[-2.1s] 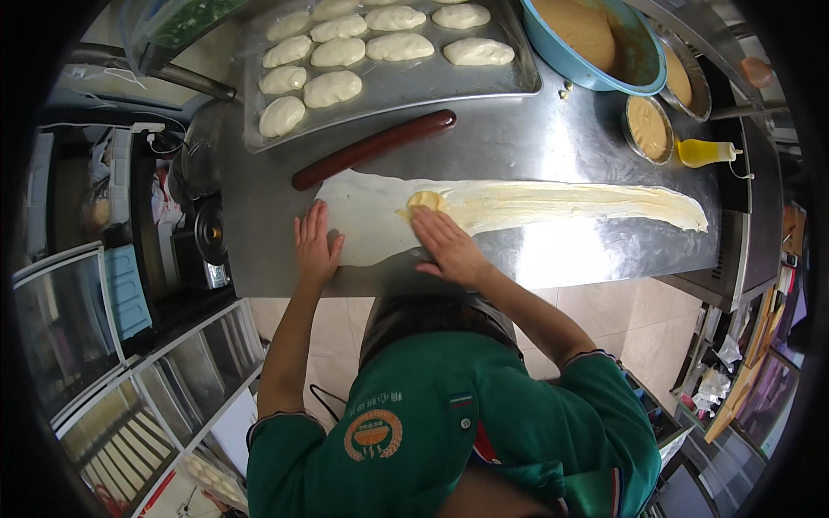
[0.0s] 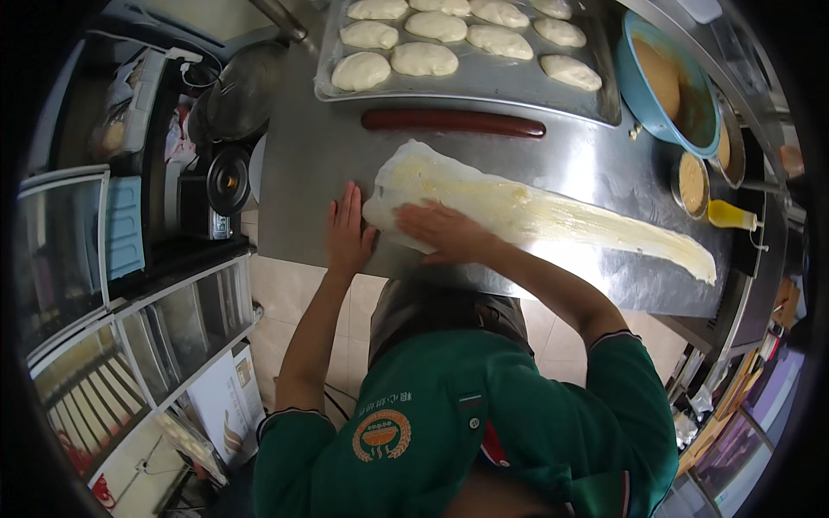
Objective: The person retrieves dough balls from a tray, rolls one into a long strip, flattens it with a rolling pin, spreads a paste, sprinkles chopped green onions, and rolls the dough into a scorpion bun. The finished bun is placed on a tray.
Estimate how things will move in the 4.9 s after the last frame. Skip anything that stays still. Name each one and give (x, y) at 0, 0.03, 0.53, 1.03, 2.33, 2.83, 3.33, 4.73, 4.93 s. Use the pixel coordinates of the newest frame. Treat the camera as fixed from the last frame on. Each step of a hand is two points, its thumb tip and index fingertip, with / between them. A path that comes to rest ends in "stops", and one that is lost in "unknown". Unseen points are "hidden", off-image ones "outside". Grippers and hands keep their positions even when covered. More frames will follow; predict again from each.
scallion bun dough: (518, 214) (518, 213) (527, 214) (523, 216) (596, 227) (526, 220) (527, 203) (586, 215) (600, 216)
left hand: (375, 224)/(356, 188) (375, 224)/(355, 189) (377, 223)/(356, 188) (376, 224)/(360, 189) (449, 254)/(452, 222) (447, 256)/(446, 224) (452, 225)/(447, 222) (445, 365)/(440, 365) (442, 386)/(439, 387)
right hand: (416, 255)/(395, 204) (421, 246)/(407, 192) (472, 240)/(489, 200) (424, 261)/(429, 206) (628, 254)/(650, 232) (693, 259)/(706, 263) (681, 257)/(699, 257) (599, 256)/(617, 233) (605, 267)/(620, 243)

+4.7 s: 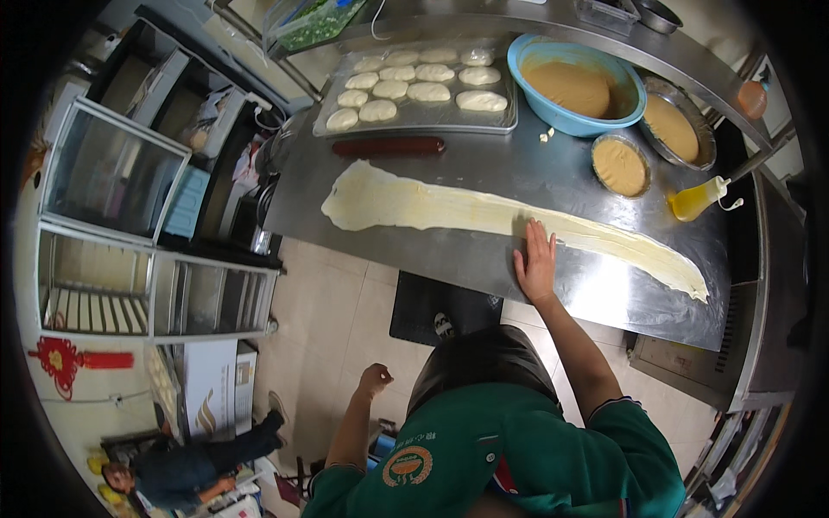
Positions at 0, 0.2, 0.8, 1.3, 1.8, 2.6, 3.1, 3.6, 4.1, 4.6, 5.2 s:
scallion bun dough: (505, 218) (522, 218) (543, 223) (505, 206) (499, 208) (457, 213) (487, 213) (491, 224) (511, 236) (511, 262) (480, 237)
left hand: (391, 377)/(386, 376) (384, 398)/(382, 400) (415, 370)/(408, 370) (412, 404)/(405, 413) (404, 398)/(395, 405) (363, 205)/(347, 179) (364, 205)/(355, 176) (360, 209)/(356, 182) (363, 206)/(355, 183) (323, 221)/(305, 211) (353, 204)/(336, 184)
right hand: (517, 252)/(528, 223) (528, 267)/(536, 236) (561, 275)/(575, 245) (570, 259)/(583, 232) (540, 241)/(552, 209) (470, 245)/(486, 210) (436, 214)/(445, 179) (599, 193)/(609, 184) (498, 250)/(516, 217) (693, 296)/(711, 310) (560, 198)/(569, 174)

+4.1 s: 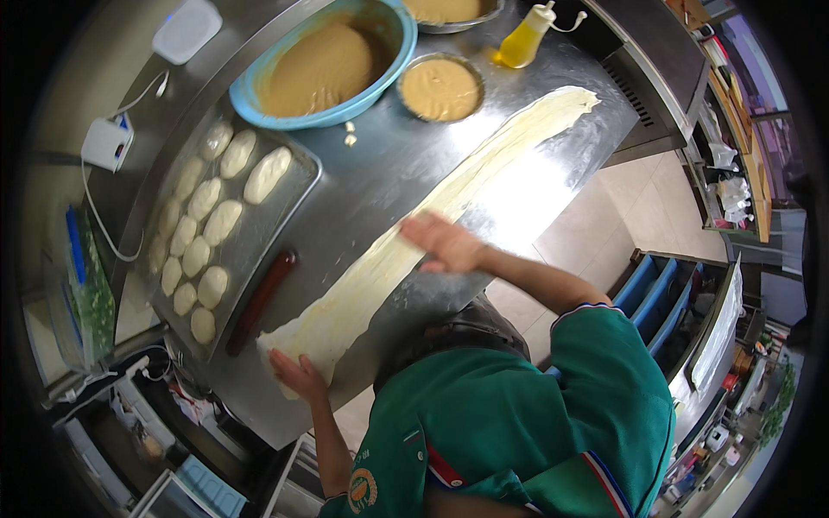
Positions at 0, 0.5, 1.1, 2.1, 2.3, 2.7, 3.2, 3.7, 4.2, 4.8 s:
scallion bun dough: (414, 233) (424, 234) (391, 257) (425, 233) stops
handful of chopped green onions: hidden hidden hidden hidden (81, 258) (171, 310) (306, 357) (406, 232) (488, 166) (442, 207)
left hand: (302, 355)/(274, 350) (294, 392)/(275, 402) (296, 364)/(267, 369) (194, 354)/(181, 347) (266, 356)/(248, 345) (323, 363)/(290, 341) (334, 370)/(284, 351) (356, 333)/(318, 293) (442, 202)/(421, 151) (416, 304)/(402, 262)
right hand: (427, 263)/(408, 226) (582, 104)/(604, 98) (430, 178)/(415, 152) (101, 283)/(91, 271) (94, 269)/(83, 259) (70, 291)/(62, 282) (320, 358)/(300, 352) (420, 215)/(418, 196) (555, 101)/(569, 90) (470, 208)/(455, 197)

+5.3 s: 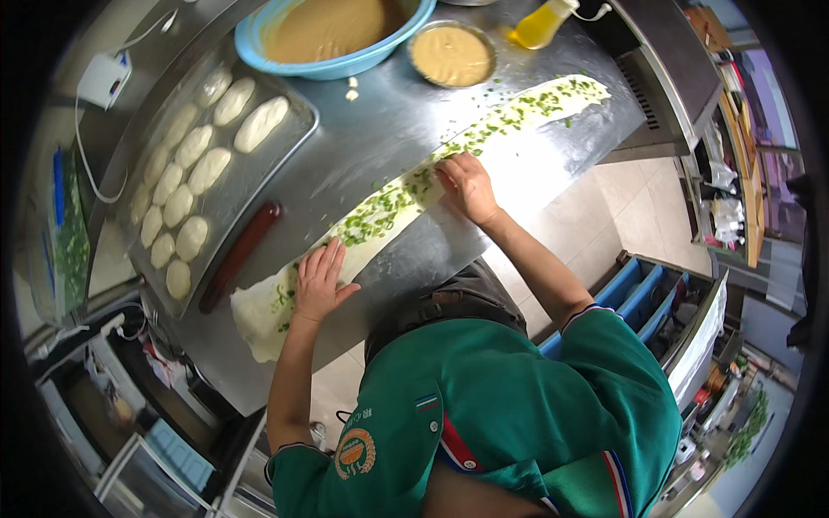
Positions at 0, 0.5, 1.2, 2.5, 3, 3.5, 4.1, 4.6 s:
scallion bun dough: (408, 197) (436, 169) (432, 163) (428, 185) (380, 210) (359, 233) (369, 234) (347, 259)
left hand: (362, 285)/(345, 245) (480, 149)/(473, 97) (577, 122)/(575, 80) (529, 138)/(524, 94) (497, 164)/(478, 112) (475, 180)/(449, 131) (423, 209)/(397, 163) (401, 267)/(389, 219)
right hand: (445, 178)/(442, 168) (563, 102)/(566, 95) (593, 98)/(596, 91) (566, 103)/(577, 81) (532, 127)/(537, 94) (510, 163)/(498, 123) (479, 151)/(487, 111) (417, 205)/(434, 158)

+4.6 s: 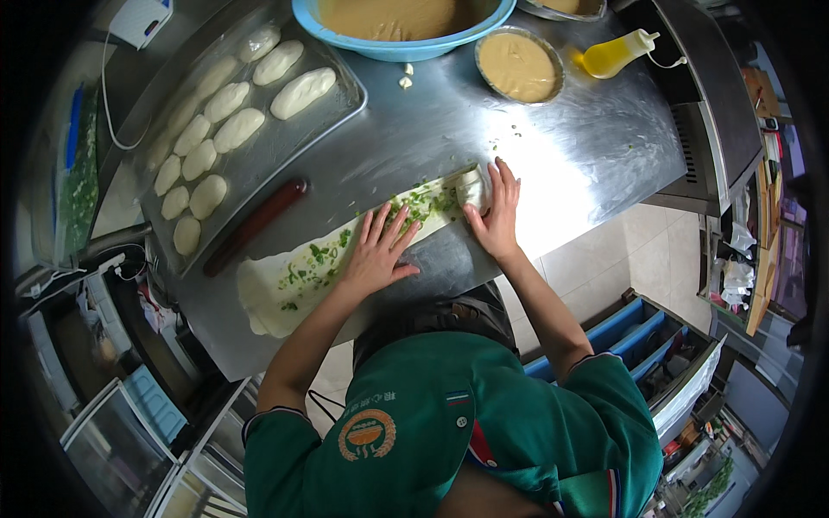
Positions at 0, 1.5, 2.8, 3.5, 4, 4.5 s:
scallion bun dough: (363, 243) (286, 290) (304, 276) (293, 289) stops
left hand: (419, 269)/(418, 218) (292, 316)/(262, 280) (298, 301)/(272, 267) (294, 316)/(259, 276) (326, 300)/(291, 255) (268, 308)/(235, 287)
right hand: (451, 212)/(478, 168) (290, 305)/(275, 277) (340, 273)/(345, 244) (626, 147)/(647, 162) (471, 176)/(479, 126) (293, 248)/(266, 242)

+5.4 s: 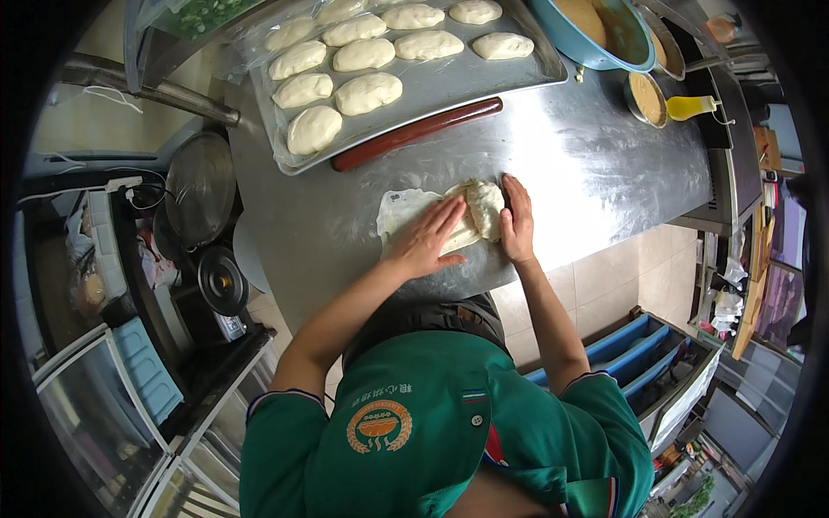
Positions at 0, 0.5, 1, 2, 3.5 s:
scallion bun dough: (460, 215) (420, 221) (402, 261) (404, 229) (430, 231)
left hand: (468, 258)/(464, 199) (411, 252)/(397, 200) (416, 260)/(420, 219) (367, 241)/(366, 226) (428, 232)/(417, 206)
right hand: (500, 206)/(506, 178) (416, 246)/(438, 199) (442, 242)/(443, 221) (445, 228)/(438, 209) (441, 236)/(439, 232)

